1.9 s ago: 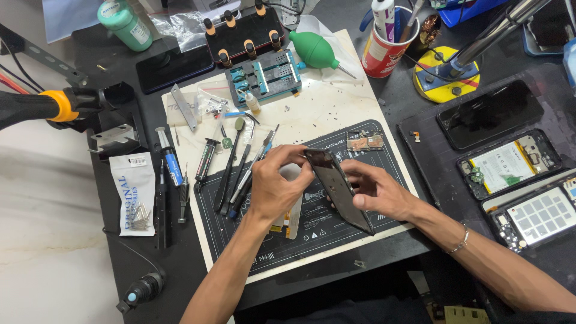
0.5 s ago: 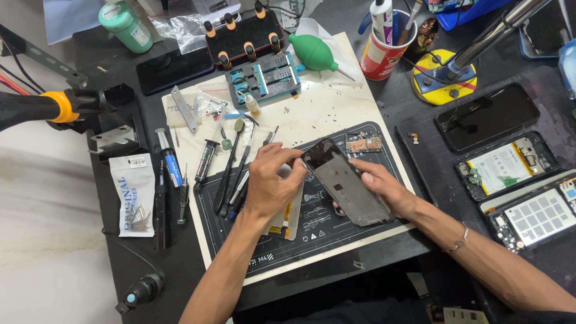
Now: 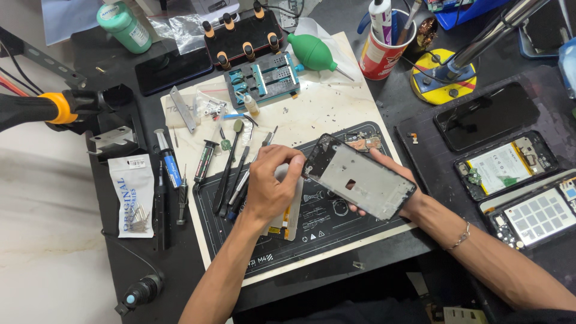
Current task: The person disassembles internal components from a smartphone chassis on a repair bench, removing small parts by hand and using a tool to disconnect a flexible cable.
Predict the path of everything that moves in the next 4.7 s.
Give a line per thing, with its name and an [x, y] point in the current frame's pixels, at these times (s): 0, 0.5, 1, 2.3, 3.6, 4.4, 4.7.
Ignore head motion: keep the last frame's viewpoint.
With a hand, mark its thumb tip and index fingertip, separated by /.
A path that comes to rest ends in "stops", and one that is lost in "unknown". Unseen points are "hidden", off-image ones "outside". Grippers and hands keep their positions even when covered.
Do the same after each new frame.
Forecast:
black smartphone chassis with silver inner plate: [359, 177] [362, 176] [359, 162] [364, 155] [364, 161] [359, 177] [357, 182]
left hand: [301, 158]/[302, 159] [305, 163]/[306, 165] [301, 159]/[305, 164] [310, 166]/[311, 165] [307, 169]/[311, 151] stops
right hand: [375, 151]/[339, 171] [378, 147]/[340, 167] [402, 149]/[356, 162] [355, 185]/[358, 124] [350, 192]/[343, 136] [343, 207]/[335, 165] [337, 208]/[332, 159]

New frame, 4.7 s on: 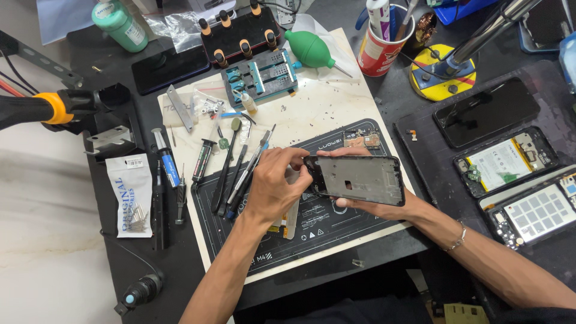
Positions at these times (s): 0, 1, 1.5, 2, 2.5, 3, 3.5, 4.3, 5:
black smartphone chassis with silver inner plate: [355, 179] [357, 168] [350, 188] [348, 190] [348, 190] [349, 186] [348, 190] [351, 181] [354, 177]
right hand: [335, 205]/[329, 156] [341, 198]/[337, 194] [332, 207]/[330, 162] [333, 211]/[329, 165] [333, 211]/[328, 165] [332, 210]/[330, 161] [332, 212]/[328, 165] [332, 205]/[332, 156] [333, 204]/[334, 156]

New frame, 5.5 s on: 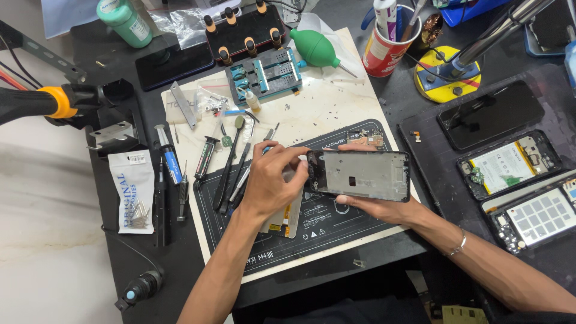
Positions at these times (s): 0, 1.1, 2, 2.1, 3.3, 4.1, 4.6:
right hand: [340, 203]/[339, 171] [341, 203]/[343, 157] [341, 202]/[349, 195] [340, 202]/[345, 185] [338, 200]/[342, 156] [336, 204]/[339, 155] [337, 206]/[336, 159]

